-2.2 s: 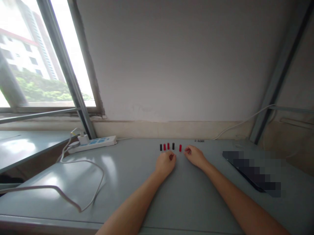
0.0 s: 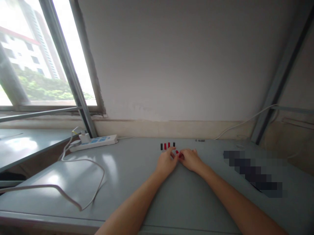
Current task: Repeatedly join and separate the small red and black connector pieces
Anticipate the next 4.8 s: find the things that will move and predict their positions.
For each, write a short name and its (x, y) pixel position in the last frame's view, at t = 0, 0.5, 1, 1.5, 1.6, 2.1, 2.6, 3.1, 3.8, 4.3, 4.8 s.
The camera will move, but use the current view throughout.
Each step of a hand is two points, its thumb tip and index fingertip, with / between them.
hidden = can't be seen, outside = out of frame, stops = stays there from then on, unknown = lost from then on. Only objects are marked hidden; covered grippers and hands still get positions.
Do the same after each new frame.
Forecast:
small red connector: (179, 153) (176, 152) (178, 154) (178, 155) (180, 152) (186, 142) stops
small black connector: (174, 145) (174, 145) (174, 145) (174, 145) (174, 145) (174, 145) (174, 145) (174, 145) (174, 145) (173, 151) (178, 154)
left hand: (177, 154)/(176, 149) (173, 149)/(174, 152) (175, 153)/(177, 151) (176, 154)/(178, 150) (176, 154)/(176, 148) (177, 157)/(180, 159) (178, 157)/(181, 160) (178, 158)/(181, 160) (171, 155)/(172, 157) (174, 153)/(171, 145) (174, 152)/(176, 151)
right hand: (179, 156)/(179, 158) (180, 157)/(180, 157) (179, 154)/(176, 156) (178, 156)/(178, 158) (181, 154)/(181, 156) (186, 144)/(186, 145) (186, 145)/(186, 145) (188, 146)/(187, 146) (174, 152)/(175, 150) (173, 155)/(173, 156) (180, 155)/(181, 157)

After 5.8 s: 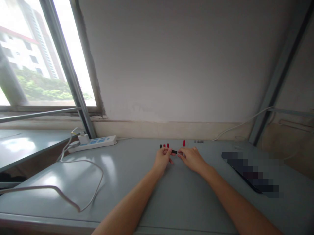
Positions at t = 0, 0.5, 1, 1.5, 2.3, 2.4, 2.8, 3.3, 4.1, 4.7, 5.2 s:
small black connector: (175, 152) (171, 149) (179, 155) (184, 145) stops
small red connector: (168, 146) (168, 146) (168, 146) (168, 146) (168, 146) (168, 146) (168, 146) (170, 149) (174, 153) stops
left hand: (171, 147)/(172, 151) (172, 148)/(171, 149) (181, 159)/(181, 157) (183, 148)/(183, 147) (183, 147)/(182, 147) (183, 148)/(182, 147) (176, 156)/(173, 142) (169, 155)/(166, 142) (170, 152)/(172, 152) (176, 152)/(176, 152) (176, 152)/(175, 152)
right hand: (179, 154)/(177, 155) (184, 154)/(183, 153) (190, 152)/(190, 151) (189, 149)/(187, 149) (185, 148)/(186, 150) (186, 149)/(187, 150) (189, 151)/(190, 152) (183, 157)/(182, 160) (180, 158)/(178, 153) (180, 155)/(179, 155) (184, 157)/(182, 158)

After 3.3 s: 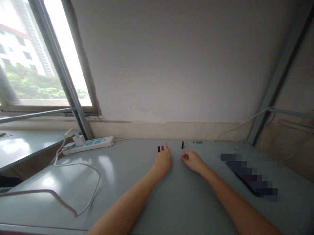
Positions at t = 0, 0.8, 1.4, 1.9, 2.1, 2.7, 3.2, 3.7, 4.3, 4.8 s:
small red connector: (169, 150) (173, 155) (176, 155) (174, 154) (174, 154) (180, 155) (183, 148) stops
left hand: (168, 156)/(165, 143) (169, 153)/(171, 153) (175, 154)/(174, 153) (174, 153)/(173, 153) (175, 153)/(174, 153) (180, 155)/(181, 155) (182, 151)/(182, 150) (182, 150)/(181, 150) (166, 156)/(162, 142) (163, 151)/(167, 151)
right hand: (182, 157)/(181, 161) (179, 158)/(177, 154) (179, 156)/(178, 156) (182, 158)/(180, 159) (179, 158)/(178, 159) (189, 153)/(189, 154) (186, 151)/(187, 152) (186, 151)/(187, 151) (185, 153)/(186, 156) (184, 153)/(185, 157)

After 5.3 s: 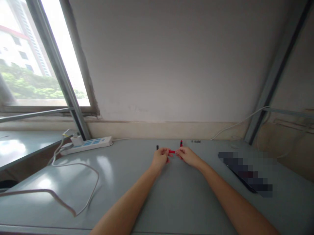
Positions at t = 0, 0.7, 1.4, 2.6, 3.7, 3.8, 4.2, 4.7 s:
small red connector: (172, 152) (171, 152) (176, 155) (180, 151) stops
small black connector: (158, 148) (158, 148) (158, 148) (158, 148) (160, 151) (162, 153) (167, 148) (167, 151)
left hand: (168, 150)/(171, 150) (168, 149)/(170, 154) (177, 156)/(176, 155) (180, 152)/(179, 152) (159, 149)/(161, 152) (161, 150)/(162, 154) (167, 147)/(168, 148) (164, 150)/(166, 150)
right hand: (175, 151)/(179, 157) (176, 154)/(176, 155) (188, 155)/(186, 154) (185, 154)/(186, 154) (180, 154)/(181, 158) (176, 154)/(177, 157) (173, 149)/(175, 155) (172, 151)/(172, 154)

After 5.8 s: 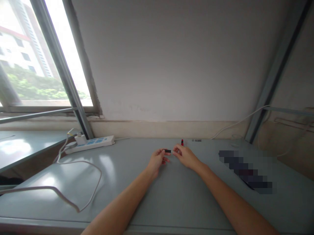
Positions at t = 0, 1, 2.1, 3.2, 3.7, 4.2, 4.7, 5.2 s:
small black connector: (168, 151) (176, 153) (180, 153) (185, 150) (178, 145) (173, 148) (162, 148) (162, 148)
left hand: (166, 150)/(168, 150) (177, 155)/(177, 155) (181, 155)/(182, 152) (182, 148)/(182, 147) (182, 147)/(182, 149) (176, 151)/(176, 153) (162, 151)/(162, 150) (163, 152)/(162, 151)
right hand: (173, 152)/(173, 153) (189, 156)/(188, 156) (188, 157)/(188, 157) (186, 152)/(183, 150) (182, 152)/(179, 148) (176, 155)/(173, 147) (179, 155)/(174, 152) (179, 156)/(175, 155)

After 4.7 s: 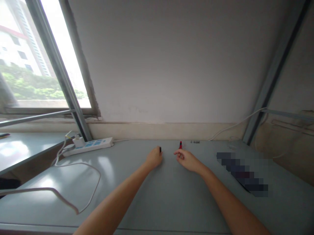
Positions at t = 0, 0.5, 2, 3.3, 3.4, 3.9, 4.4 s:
small red connector: (179, 150) (179, 150) (179, 151) (172, 154) (172, 154) (175, 154) (174, 156)
left hand: (160, 152)/(161, 151) (161, 153)/(161, 152) (179, 156)/(180, 146) (169, 154)/(169, 154) (169, 154)/(169, 154) (173, 155)/(172, 155) (173, 153)/(171, 154)
right hand: (178, 157)/(173, 154) (177, 158)/(173, 157) (187, 162)/(184, 156) (184, 149)/(181, 149) (184, 149)/(181, 149) (180, 150)/(180, 151) (177, 159)/(176, 157)

